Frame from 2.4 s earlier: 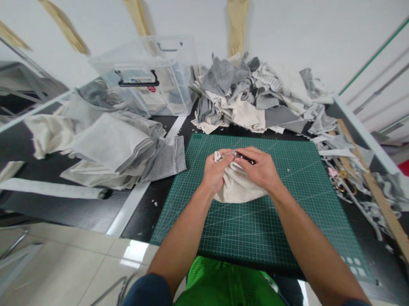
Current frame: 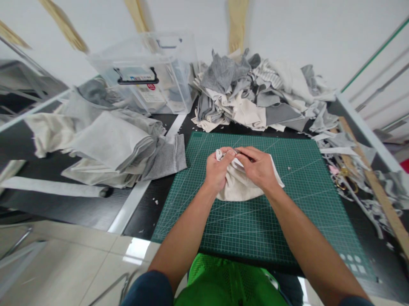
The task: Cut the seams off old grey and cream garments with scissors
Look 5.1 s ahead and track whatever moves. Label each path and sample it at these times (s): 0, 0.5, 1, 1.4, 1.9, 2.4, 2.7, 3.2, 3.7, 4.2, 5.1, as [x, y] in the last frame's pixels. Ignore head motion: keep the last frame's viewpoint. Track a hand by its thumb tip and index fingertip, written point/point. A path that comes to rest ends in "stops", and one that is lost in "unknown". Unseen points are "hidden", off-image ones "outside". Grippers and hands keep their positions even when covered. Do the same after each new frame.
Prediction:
cream fabric piece: [241, 184] [241, 181] [253, 182] [249, 183] [247, 186] [247, 187] [246, 183] [243, 181] [245, 182] [244, 183] [237, 182]
small dark thread snips: [243, 155] [256, 155] [271, 156] [260, 155] [256, 154] [251, 159] [256, 157] [259, 153] [259, 153] [262, 155] [245, 155]
left hand: [235, 152]/[233, 154] [235, 151]/[233, 153] [245, 173]/[250, 172] [241, 169]/[245, 167] [253, 166]/[247, 161] [244, 172]/[248, 152] [241, 161]/[244, 159] [243, 161]/[241, 162] [242, 158]/[243, 157] [243, 159]/[241, 159] [237, 154]/[237, 154]
right hand: [238, 154]/[234, 151] [244, 151]/[244, 154] [268, 162]/[271, 162] [249, 159]/[254, 161] [245, 160]/[245, 155] [241, 165]/[243, 161] [245, 162]/[246, 162] [244, 161]/[246, 158] [242, 157]/[244, 156] [243, 157]/[247, 158] [240, 158]/[235, 150]

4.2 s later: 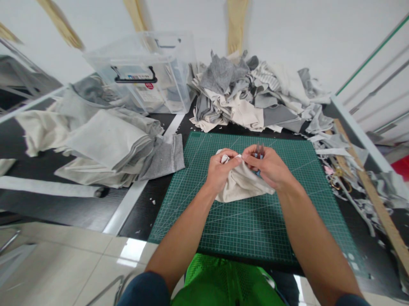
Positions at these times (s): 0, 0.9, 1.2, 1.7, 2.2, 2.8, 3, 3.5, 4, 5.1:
cream fabric piece: [242, 183] [235, 182] [235, 182] [235, 182] [236, 182] [238, 178] [240, 173] [234, 186] stops
small dark thread snips: [259, 156] [243, 156] [243, 155] [244, 156] [245, 155] [252, 153] [263, 146] [268, 145] [255, 153] [258, 150]
left hand: [241, 159]/[239, 159] [235, 154]/[235, 154] [235, 156]/[235, 154] [235, 156]/[235, 154] [235, 154]/[235, 154] [228, 148]/[230, 149] [226, 150]/[230, 160] [230, 160]/[229, 161] [223, 149]/[228, 159] [226, 160]/[231, 158]
right hand: [241, 157]/[245, 158] [238, 158]/[233, 151] [238, 158]/[232, 151] [239, 157]/[233, 153] [241, 155]/[234, 154] [239, 154]/[243, 156] [248, 147]/[254, 151] [253, 146]/[252, 148] [242, 156]/[246, 155] [243, 150]/[247, 152]

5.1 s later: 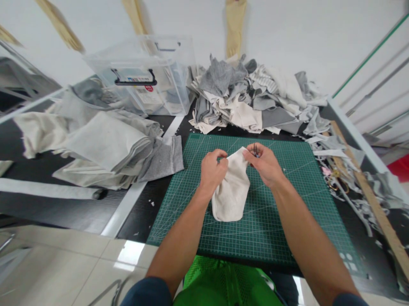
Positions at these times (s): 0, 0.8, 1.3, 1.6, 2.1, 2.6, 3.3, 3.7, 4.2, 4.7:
cream fabric piece: [231, 187] [231, 194] [231, 194] [231, 194] [232, 195] [231, 193] [230, 196] stops
small dark thread snips: [256, 151] [250, 160] [249, 157] [245, 157] [248, 158] [244, 155] [251, 159] [251, 158] [245, 156] [240, 156]
left hand: [225, 162]/[230, 160] [237, 157]/[236, 156] [233, 158]/[234, 159] [231, 158]/[232, 158] [237, 161]/[235, 159] [229, 153]/[225, 153] [238, 159]/[229, 157] [240, 164]/[238, 159] [234, 156]/[234, 159] [231, 154]/[231, 154]
right hand: [242, 152]/[246, 154] [238, 155]/[242, 165] [235, 158]/[238, 162] [234, 161]/[232, 155] [237, 157]/[237, 160] [238, 157]/[237, 152] [235, 159]/[239, 162] [236, 155]/[239, 161] [237, 161]/[235, 149] [235, 159]/[231, 146]

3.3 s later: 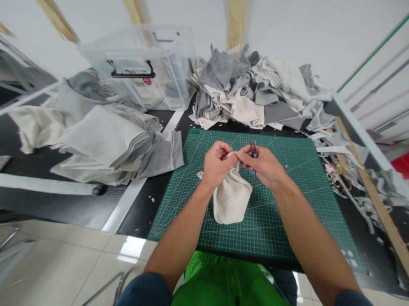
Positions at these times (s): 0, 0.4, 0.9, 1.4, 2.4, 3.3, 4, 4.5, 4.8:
cream fabric piece: [231, 193] [232, 193] [231, 192] [230, 193] [230, 192] [232, 194] [236, 188] [253, 171] [251, 177]
small dark thread snips: [253, 155] [254, 154] [248, 152] [242, 152] [240, 152] [242, 151] [264, 149] [298, 154] [294, 169]
left hand: [240, 155]/[231, 153] [242, 160]/[240, 155] [236, 152]/[235, 155] [233, 150]/[233, 150] [234, 151]/[234, 149] [235, 150]/[234, 150] [236, 178]/[233, 173] [220, 153]/[219, 149] [231, 172]/[220, 174]
right hand: [237, 155]/[241, 158] [238, 151]/[241, 157] [239, 157]/[237, 145] [236, 155]/[233, 141] [236, 155]/[231, 149] [240, 153]/[234, 153] [254, 144]/[258, 155] [291, 148]/[290, 160] [279, 172]/[283, 172]

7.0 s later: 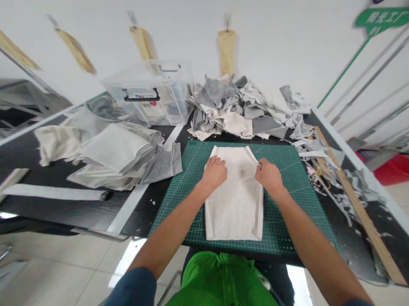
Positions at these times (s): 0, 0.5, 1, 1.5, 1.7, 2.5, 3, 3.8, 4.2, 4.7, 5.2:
cream fabric piece: [235, 194] [232, 192] [234, 195] [230, 194] [230, 194] [237, 164] [240, 168] [235, 175] [233, 175] [237, 177] [231, 180]
small dark thread snips: [259, 166] [256, 151] [243, 162] [256, 163] [256, 163] [249, 169] [249, 182] [273, 191] [271, 184] [261, 159] [267, 162]
left hand: [225, 169]/[225, 167] [227, 160]/[227, 155] [232, 165]/[229, 155] [218, 162]/[210, 152] [217, 161]/[210, 152] [231, 174]/[232, 172] [236, 183]/[234, 171] [198, 196]/[208, 181] [204, 183]/[207, 178] [233, 166]/[225, 160] [217, 161]/[222, 158]
right hand: [258, 167]/[259, 166] [258, 159]/[257, 152] [245, 163]/[240, 156] [257, 163]/[257, 157] [258, 162]/[257, 156] [246, 170]/[244, 168] [242, 183]/[252, 184] [270, 201]/[269, 194] [264, 191]/[268, 189] [253, 164]/[260, 161] [262, 163]/[260, 160]

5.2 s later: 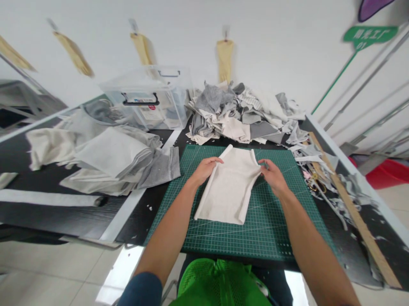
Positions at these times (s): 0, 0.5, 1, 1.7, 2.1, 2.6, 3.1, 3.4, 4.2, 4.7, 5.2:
cream fabric piece: [230, 184] [230, 184] [226, 184] [235, 185] [233, 186] [198, 181] [163, 163] [163, 163] [144, 159] [152, 167] [152, 167]
small dark thread snips: [265, 167] [268, 171] [257, 175] [282, 166] [246, 182] [223, 184] [207, 174] [211, 172] [182, 172] [221, 157] [251, 156]
left hand: [216, 166]/[221, 162] [213, 164]/[214, 162] [211, 171]/[214, 159] [213, 159]/[212, 161] [236, 180]/[235, 170] [193, 171]/[194, 161] [183, 170]/[181, 166] [178, 173]/[182, 163] [157, 173]/[161, 162] [206, 154]/[210, 156] [236, 133]/[235, 135]
right hand: [260, 168]/[258, 165] [263, 176]/[258, 167] [252, 180]/[254, 175] [272, 172]/[273, 173] [237, 174]/[235, 169] [215, 176]/[212, 173] [205, 179]/[204, 171] [210, 176]/[207, 172] [182, 177]/[181, 176] [218, 160]/[218, 161] [249, 158]/[248, 155]

